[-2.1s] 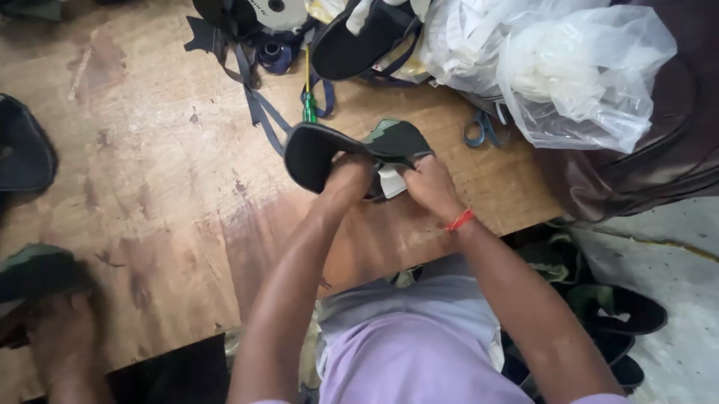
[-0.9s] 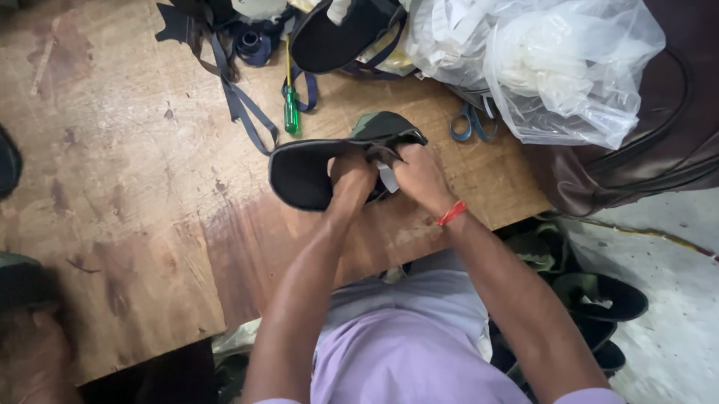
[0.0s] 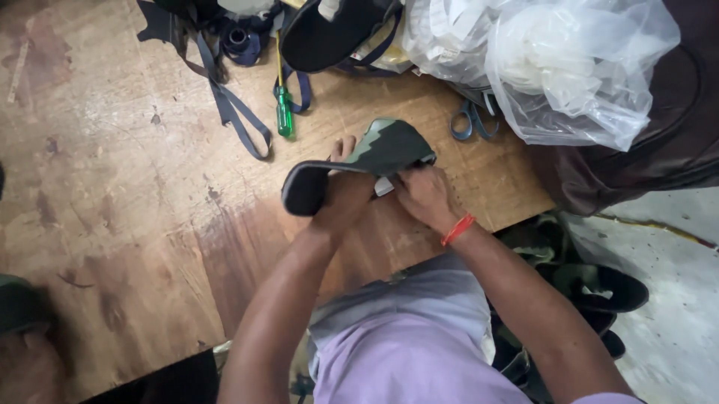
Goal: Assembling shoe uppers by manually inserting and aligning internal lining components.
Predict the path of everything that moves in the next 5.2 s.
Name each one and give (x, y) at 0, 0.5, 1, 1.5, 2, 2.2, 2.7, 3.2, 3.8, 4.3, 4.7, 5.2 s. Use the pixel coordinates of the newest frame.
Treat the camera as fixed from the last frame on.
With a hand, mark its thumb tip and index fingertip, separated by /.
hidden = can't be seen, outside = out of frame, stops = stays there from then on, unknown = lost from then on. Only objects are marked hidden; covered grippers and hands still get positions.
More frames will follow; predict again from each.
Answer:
black and green shoe upper: (362, 157) (362, 163) (358, 166) (360, 175) (351, 168) (353, 175) (357, 171) (342, 174) (417, 168) stops
left hand: (369, 167)/(372, 149) (355, 182)/(355, 178) (357, 180)/(362, 152) (361, 203)/(359, 163) (355, 201)/(350, 158) (361, 202)/(350, 165) (368, 233)/(371, 209) (392, 210)/(392, 177) (413, 208)/(395, 162) (385, 192)/(384, 172) (394, 208)/(377, 183) (398, 208)/(381, 186)
right hand: (392, 180)/(397, 176) (399, 187)/(396, 179) (391, 191)/(391, 186) (387, 209)/(383, 185) (356, 234)/(360, 186) (392, 196)/(388, 188) (370, 208)/(354, 195) (397, 164)/(386, 147) (416, 177)/(407, 159) (406, 188)/(398, 171) (407, 203)/(400, 183) (405, 184)/(398, 173)

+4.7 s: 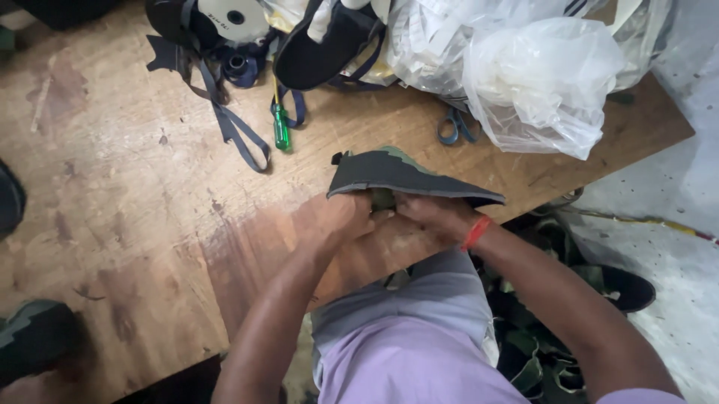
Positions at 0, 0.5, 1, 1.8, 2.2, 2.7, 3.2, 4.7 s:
black and green shoe upper: (402, 177) (403, 179) (405, 176) (400, 177) (401, 179) (406, 164) (408, 160) (412, 161)
left hand: (388, 216)/(371, 192) (391, 215)/(374, 196) (391, 209)/(375, 188) (367, 202)/(370, 170) (371, 193)/(373, 155) (375, 193)/(376, 183) (374, 200)/(379, 185) (412, 233)/(399, 188)
right hand: (399, 210)/(392, 191) (394, 192)/(388, 182) (396, 201)/(396, 183) (398, 177)/(395, 167) (377, 196)/(375, 159) (388, 166)/(385, 147) (407, 155)/(404, 144) (409, 170)/(401, 162)

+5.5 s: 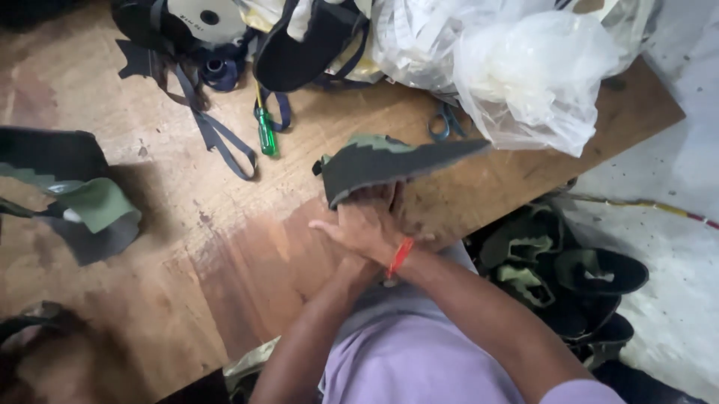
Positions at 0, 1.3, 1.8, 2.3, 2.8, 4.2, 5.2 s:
black and green shoe upper: (388, 164) (390, 219) hidden hidden hidden hidden hidden
black and green shoe upper: (62, 185) (62, 185) (62, 185) outside (388, 237) (366, 172) (363, 147)
left hand: (407, 242)/(398, 215) (391, 301)/(402, 283) (385, 167)/(388, 142) (18, 155)/(28, 161) (373, 210)/(345, 204) (380, 177)/(348, 157) (363, 197)/(362, 171)
right hand: (315, 224)/(325, 191) (449, 186)/(430, 183) (375, 231)/(376, 225) (368, 236)/(372, 233) (401, 213)/(404, 179) (349, 248)/(337, 234) (385, 165)/(385, 156)

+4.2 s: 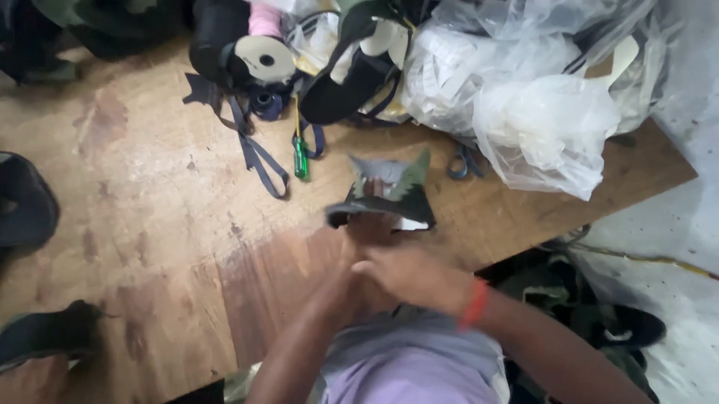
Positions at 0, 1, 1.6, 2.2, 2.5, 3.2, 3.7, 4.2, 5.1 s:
black and green shoe upper: (384, 196) (388, 178) (392, 184) (391, 180) (396, 180) (399, 185) (389, 180) (394, 189) (384, 178)
left hand: (397, 208)/(369, 187) (380, 226)/(382, 202) (401, 230)/(398, 213) (402, 224)/(393, 197) (402, 232)/(398, 215) (402, 226)/(398, 214) (401, 241)/(398, 225) (408, 225)/(405, 207) (401, 218)/(394, 190)
right hand: (364, 266)/(354, 253) (403, 198)/(404, 190) (414, 202)/(412, 196) (413, 193)/(412, 192) (408, 201)/(417, 192) (420, 200)/(418, 195) (412, 203)/(388, 175) (416, 212)/(414, 209) (387, 215)/(388, 215)

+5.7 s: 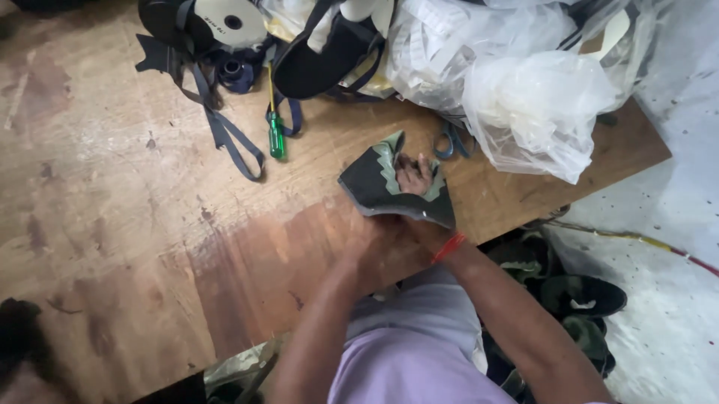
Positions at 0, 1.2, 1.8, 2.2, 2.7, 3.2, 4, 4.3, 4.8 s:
black and green shoe upper: (399, 186) (379, 159) (375, 170) (376, 161) (379, 186) (377, 171) (389, 183) (386, 182) (359, 162)
left hand: (401, 205)/(400, 185) (365, 186)/(372, 182) (379, 209)/(373, 175) (380, 184)/(383, 169) (372, 222)/(381, 201) (381, 176)/(384, 181) (379, 228)/(384, 206) (370, 234)/(378, 209) (373, 194)/(379, 200)
right hand: (387, 194)/(385, 167) (407, 215)/(399, 207) (398, 208)/(398, 200) (402, 201)/(393, 182) (408, 212)/(408, 208) (399, 198)/(395, 186) (419, 198)/(414, 188) (413, 199)/(408, 187) (368, 210)/(366, 181)

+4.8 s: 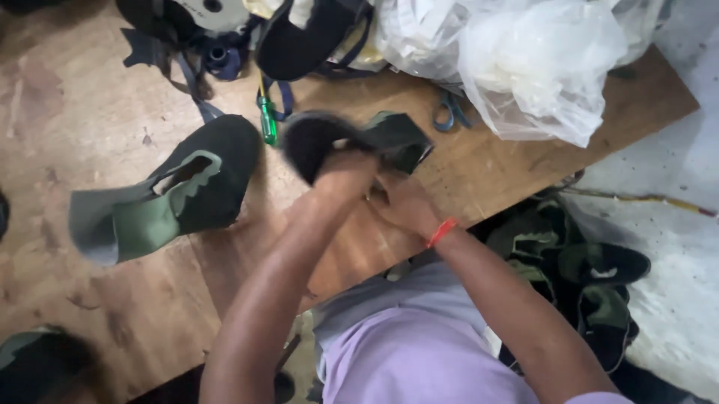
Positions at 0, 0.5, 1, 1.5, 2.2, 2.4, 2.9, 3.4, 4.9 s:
black and green shoe upper: (357, 144) (332, 159) (337, 171) (360, 163) (355, 156) (355, 155) (363, 160) (366, 171) (366, 172)
left hand: (373, 176)/(381, 183) (347, 170)/(348, 168) (343, 181)/(345, 156) (371, 166)/(376, 150) (368, 170)/(369, 167) (374, 165)/(380, 157) (370, 181)/(371, 170) (364, 188)/(367, 169) (380, 218)/(379, 200)
right hand: (368, 193)/(365, 164) (365, 168)/(369, 164) (372, 178)/(365, 167) (396, 170)/(393, 158) (396, 166)/(393, 163) (393, 170)/(390, 163) (407, 177)/(395, 167) (417, 201)/(398, 183) (368, 191)/(358, 172)

